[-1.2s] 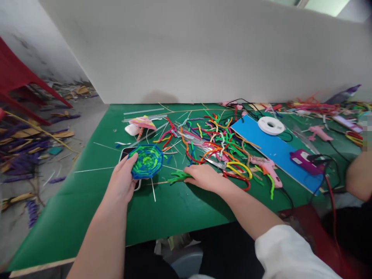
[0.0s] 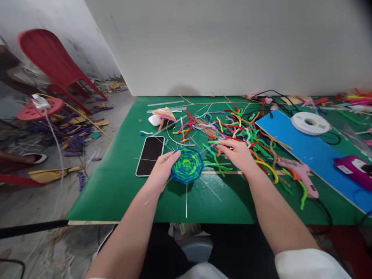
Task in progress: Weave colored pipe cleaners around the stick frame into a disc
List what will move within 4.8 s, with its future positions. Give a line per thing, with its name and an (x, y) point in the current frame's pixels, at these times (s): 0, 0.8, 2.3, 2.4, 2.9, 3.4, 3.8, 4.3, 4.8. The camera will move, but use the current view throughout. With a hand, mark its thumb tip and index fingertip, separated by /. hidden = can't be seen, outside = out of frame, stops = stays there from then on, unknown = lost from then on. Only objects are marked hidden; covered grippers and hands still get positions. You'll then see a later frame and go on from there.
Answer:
blue and green woven disc on stick frame: (187, 165) (198, 177) (203, 181) (204, 180) (208, 180) (208, 180) (210, 175) (209, 180) (208, 180)
green pipe cleaner: (214, 143) (199, 159) (199, 163) (199, 163) (200, 163) (201, 162) (201, 158) (200, 163) (200, 163)
left hand: (182, 152)/(185, 153) (189, 154)/(200, 158) (199, 169)/(196, 163) (199, 168)/(197, 165) (200, 167)/(199, 167) (198, 165)/(197, 167) (201, 171)/(203, 164) (201, 175)/(202, 179) (200, 174)/(201, 174)
right hand: (218, 148)/(214, 144) (208, 162)/(200, 160) (204, 165)/(204, 166) (205, 164)/(205, 166) (205, 163)/(205, 165) (206, 163)/(206, 164) (208, 157)/(208, 158) (206, 163)/(201, 164) (206, 166)/(200, 165)

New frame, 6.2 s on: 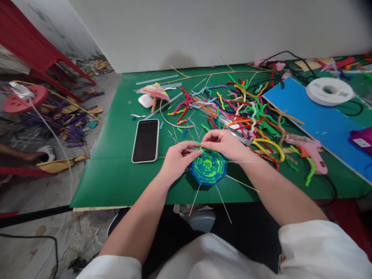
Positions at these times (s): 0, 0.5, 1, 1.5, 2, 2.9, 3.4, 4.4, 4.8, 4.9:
left hand: (202, 152)/(201, 147) (197, 147)/(196, 143) (199, 149)/(197, 145) (195, 148)/(198, 143) (197, 148)/(197, 144) (196, 148)/(197, 144) (196, 147)/(197, 141) (196, 147)/(196, 141) (198, 152)/(199, 141) (199, 153)/(199, 140)

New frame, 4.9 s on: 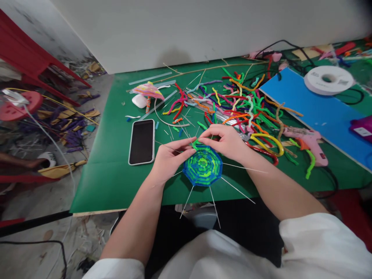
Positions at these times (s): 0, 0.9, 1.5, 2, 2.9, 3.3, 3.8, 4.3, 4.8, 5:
left hand: (195, 152)/(195, 138) (196, 152)/(195, 141) (195, 149)/(194, 141) (193, 147)/(192, 141) (195, 148)/(193, 145) (195, 147)/(194, 143) (191, 146)/(190, 144) (189, 144)/(189, 143) (192, 148)/(191, 146) (193, 149)/(191, 146)
right hand: (201, 141)/(200, 142) (202, 143)/(201, 144) (203, 141)/(197, 142) (204, 140)/(199, 142) (202, 141)/(197, 143) (202, 141)/(200, 143) (203, 151)/(196, 142) (200, 146)/(198, 146) stops

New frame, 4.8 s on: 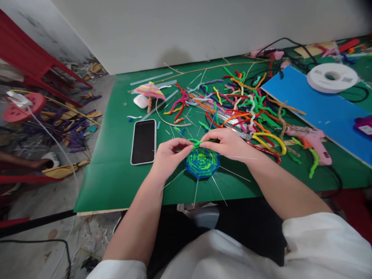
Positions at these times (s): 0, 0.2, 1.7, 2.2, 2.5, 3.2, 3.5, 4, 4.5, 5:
blue and green woven disc on stick frame: (202, 160) (203, 161) (199, 162) (197, 162) (197, 162) (195, 162) (194, 164) (192, 174) (179, 162) (183, 159)
green pipe cleaner: (196, 143) (196, 144) (195, 144) (195, 143) (194, 143) (196, 143) (188, 146) (194, 152) (174, 136) (184, 137)
left hand: (194, 148)/(193, 146) (195, 149)/(193, 146) (196, 148)/(197, 142) (192, 143)/(196, 141) (196, 148)/(198, 145) (195, 147)/(197, 149) (191, 147)/(194, 153) (192, 159)/(199, 155) (172, 144)/(177, 140) (177, 143)/(182, 136)
right hand: (201, 145)/(201, 147) (201, 145)/(201, 147) (204, 142)/(202, 145) (202, 143)/(202, 146) (202, 143)/(201, 145) (210, 147)/(210, 150) (199, 149)/(200, 153) (195, 151)/(199, 145) (187, 139)/(192, 140) (192, 142)/(189, 139)

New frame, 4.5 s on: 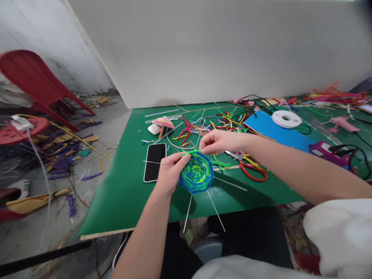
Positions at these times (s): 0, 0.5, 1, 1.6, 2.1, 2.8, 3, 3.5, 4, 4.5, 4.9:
blue and green woven disc on stick frame: (196, 171) (197, 170) (200, 176) (202, 177) (197, 179) (193, 169) (196, 168) (203, 168) (214, 185) (212, 179) (213, 177)
green pipe cleaner: (192, 153) (197, 154) (203, 160) (203, 162) (198, 163) (195, 152) (198, 152) (199, 153) (208, 167) (208, 164) (208, 162)
left hand: (192, 158)/(194, 155) (193, 157)/(195, 154) (199, 162)/(203, 159) (201, 163)/(204, 160) (196, 162)/(201, 160) (190, 154)/(192, 153) (192, 154)/(193, 154) (196, 164)/(197, 153) (210, 176)/(212, 178) (209, 169)/(200, 180) (209, 165)/(202, 177)
right hand: (203, 153)/(204, 155) (204, 157)/(200, 156) (209, 160)/(207, 162) (207, 159)/(206, 163) (201, 160)/(201, 163) (209, 157)/(201, 153) (211, 155)/(204, 157) (210, 156)/(205, 155) (215, 167)/(211, 170) (217, 165)/(208, 162) (215, 162)/(212, 163)

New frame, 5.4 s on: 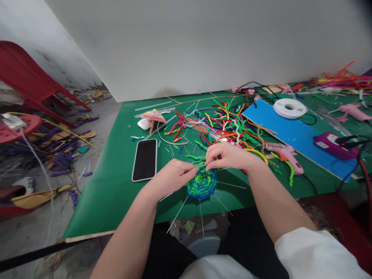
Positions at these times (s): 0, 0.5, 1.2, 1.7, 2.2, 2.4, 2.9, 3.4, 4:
blue and green woven disc on stick frame: (201, 182) (199, 185) (197, 184) (193, 177) (199, 185) (204, 192) (200, 182) (196, 177) (197, 170)
green pipe cleaner: (200, 166) (200, 166) (204, 165) (195, 160) (203, 168) (209, 173) (201, 160) (198, 158) (196, 155)
left hand: (198, 170)/(186, 183) (200, 170)/(190, 184) (199, 169)/(196, 179) (193, 161)/(191, 172) (204, 176)/(203, 182) (207, 181)/(202, 190) (198, 166)/(197, 173) (195, 163)/(200, 159) (193, 158)/(189, 170)
right hand: (207, 170)/(207, 169) (204, 169)/(208, 170) (214, 168)/(212, 168) (204, 165)/(206, 168) (203, 161)/(204, 161) (208, 168)/(209, 166) (210, 160)/(214, 161) (208, 163)/(200, 156) (203, 155)/(203, 156)

